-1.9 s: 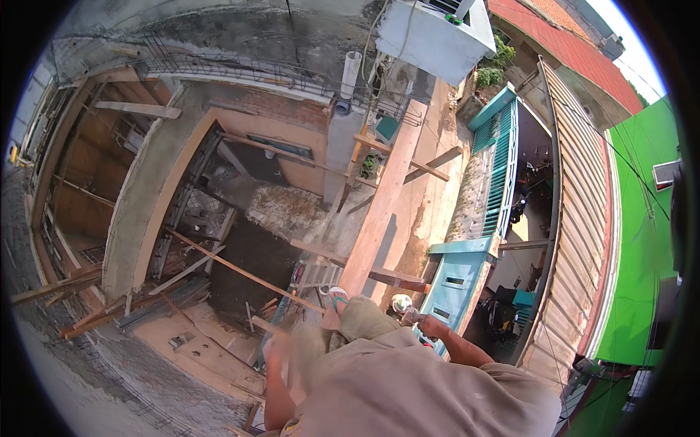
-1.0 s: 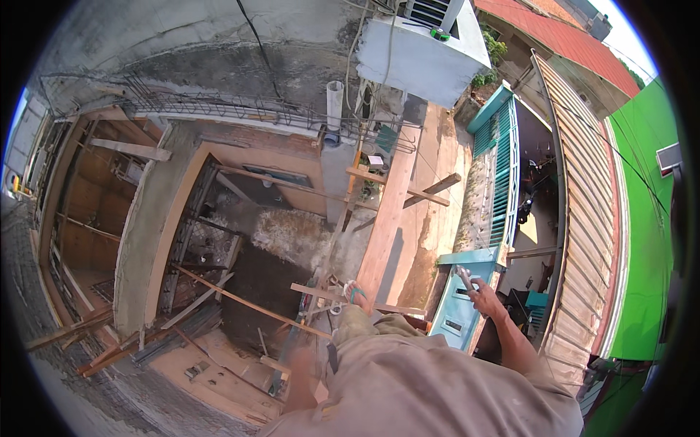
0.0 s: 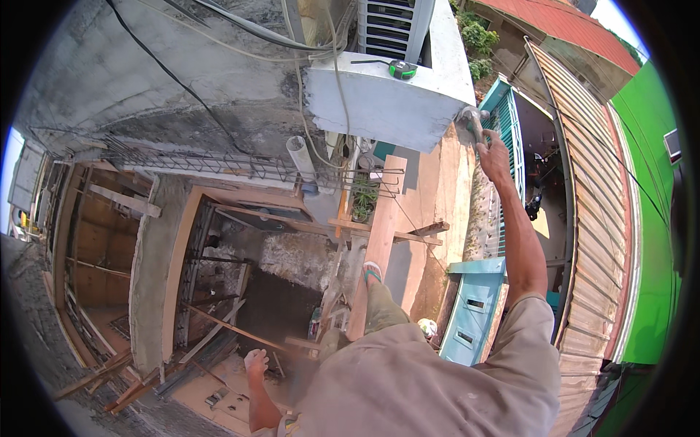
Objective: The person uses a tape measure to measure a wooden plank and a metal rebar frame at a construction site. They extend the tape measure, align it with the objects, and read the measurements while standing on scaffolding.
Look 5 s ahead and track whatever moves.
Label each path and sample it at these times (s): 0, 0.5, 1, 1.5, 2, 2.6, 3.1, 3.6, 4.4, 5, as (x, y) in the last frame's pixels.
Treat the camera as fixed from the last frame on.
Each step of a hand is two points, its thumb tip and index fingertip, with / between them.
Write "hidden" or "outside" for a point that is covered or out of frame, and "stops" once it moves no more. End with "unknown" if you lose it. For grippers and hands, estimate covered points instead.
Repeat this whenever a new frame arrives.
green and black tape measure: (401, 70) (401, 70) (401, 77) (365, 210) (308, 389) (302, 422) outside (285, 400) outside outside
metal claw hammer: (476, 127) (466, 80) hidden hidden hidden hidden hidden hidden hidden hidden
left hand: (263, 350)/(262, 351) (298, 347)/(294, 349) (303, 325)/(300, 327) (320, 366)/(318, 369) (296, 354)/(294, 343) (299, 412)/(294, 393) (313, 419)/(308, 417) outside outside outside
right hand: (481, 144)/(485, 131) (466, 89)/(470, 83) (408, 82)/(403, 69) (392, 87)/(404, 77) (328, 363)/(304, 359) (305, 407)/(287, 397) (322, 417)/(298, 422) (294, 317)/(283, 333) outside outside/(316, 427)

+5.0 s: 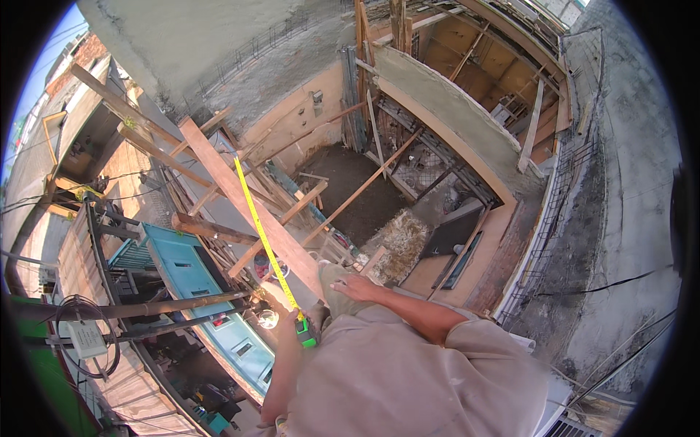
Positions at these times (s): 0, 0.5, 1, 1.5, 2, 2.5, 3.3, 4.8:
green and black tape measure: (305, 334) (256, 311) (328, 324) (342, 356) (291, 377) (285, 358) (269, 305) (315, 377)
left hand: (295, 311)/(304, 313) (250, 291)/(257, 292) (329, 306)/(335, 309) (352, 341)/(358, 344) (292, 366)/(299, 369) (281, 343)/(289, 343) (263, 287)/(269, 287) (317, 364)/(322, 361)
right hand: (332, 286)/(337, 282) (415, 298)/(420, 303) (407, 298)/(410, 301) (359, 284)/(359, 293) (364, 213)/(365, 227) (323, 262)/(333, 260) (256, 271)/(270, 281) (216, 203)/(218, 206)

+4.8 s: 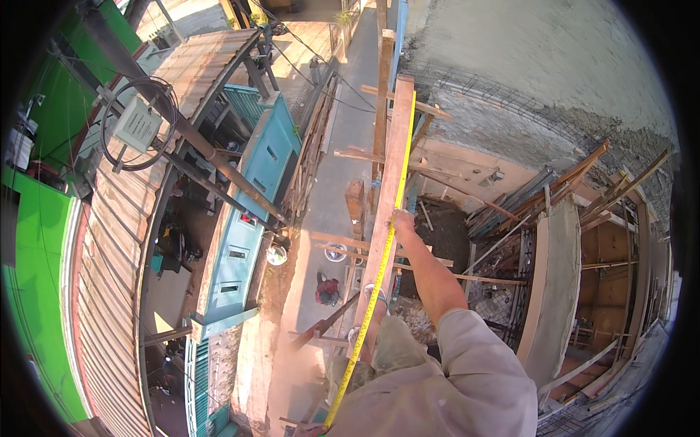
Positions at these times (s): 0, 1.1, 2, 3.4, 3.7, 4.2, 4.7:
green and black tape measure: (324, 430) (380, 338) (393, 302) (378, 328) (386, 370) (396, 384) outside
left hand: (328, 414)/(331, 413) (380, 322)/(383, 324) (393, 283)/(396, 287) (380, 314)/(382, 318) (387, 355)/(389, 359) (392, 374)/(393, 376) (398, 361)/(390, 355)
right hand: (394, 210)/(392, 212) (400, 210)/(398, 208) (397, 210)/(397, 212) (444, 364)/(439, 363) (389, 374)/(388, 368) (393, 393)/(402, 384) outside

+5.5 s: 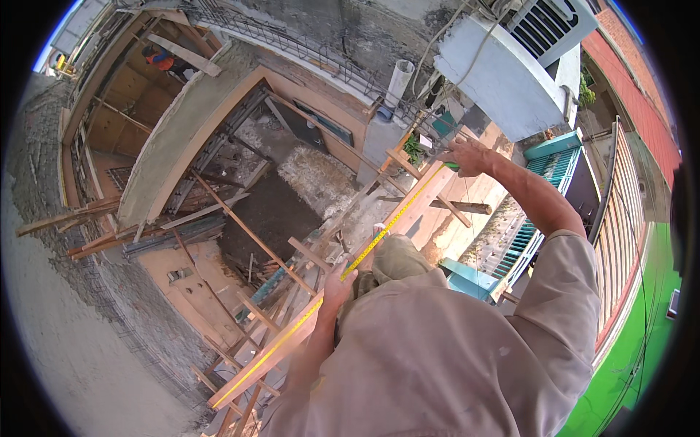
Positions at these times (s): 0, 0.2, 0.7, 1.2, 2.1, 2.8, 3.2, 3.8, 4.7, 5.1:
green and black tape measure: (451, 162) (464, 148) (615, 129) (626, 192) (631, 178) (465, 273) (440, 254) (426, 227) (436, 246) (436, 244)
left hand: (354, 273)/(343, 261) (368, 265)/(364, 258) (359, 244)/(357, 244) (368, 244)/(367, 245) (364, 238)/(362, 242) (379, 231)/(375, 233) (385, 232)/(382, 233) stops
right hand: (459, 175)/(437, 159) (474, 162)/(450, 144) unknown

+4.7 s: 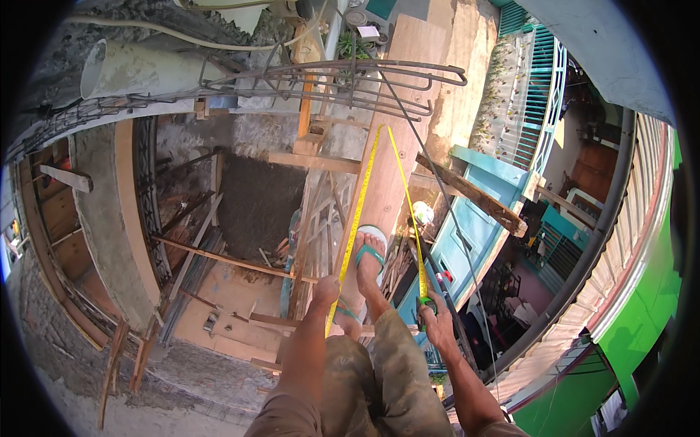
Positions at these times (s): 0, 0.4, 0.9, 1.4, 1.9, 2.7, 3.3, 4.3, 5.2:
green and black tape measure: (425, 310) (424, 309) (411, 213) (448, 190) (473, 154) (470, 145) (457, 147) (460, 152) (461, 152)
right hand: (424, 307)/(428, 294) (429, 299)/(423, 291) (421, 196)/(404, 197) (450, 174)/(448, 173) (469, 153)/(474, 147) (471, 146)/(480, 134) (453, 146)/(468, 137) (460, 153)/(467, 137) (461, 152)/(469, 141)

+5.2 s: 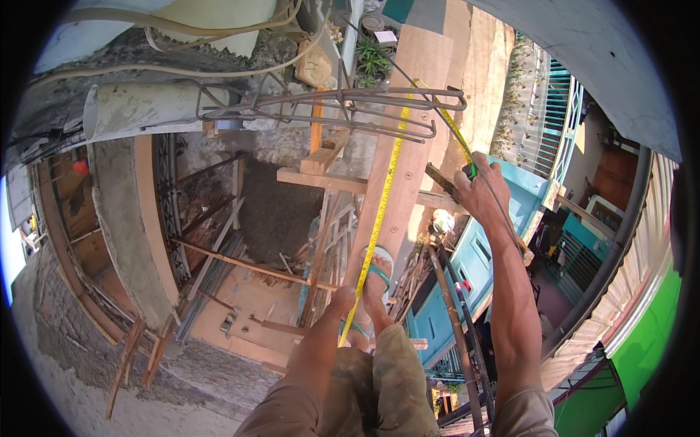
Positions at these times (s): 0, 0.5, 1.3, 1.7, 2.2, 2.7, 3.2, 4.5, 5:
green and black tape measure: (471, 170) (471, 169) (471, 170) (471, 164) (474, 151) (469, 142) (487, 145) (471, 141) (471, 156)
left hand: (352, 297)/(352, 297) (353, 295)/(353, 295) (360, 284)/(357, 285) (364, 279)/(361, 280) (357, 275)/(360, 275) (365, 249)/(367, 246) (390, 215)/(388, 211) (383, 195)/(378, 193) (384, 202)/(377, 200)
right hand: (466, 177)/(476, 164) (465, 178)/(475, 164) (466, 175)/(477, 158) (464, 172)/(477, 157) (463, 165)/(474, 159) (458, 158)/(472, 151) (475, 165)/(490, 159) (456, 159)/(473, 150) (461, 169)/(475, 155)

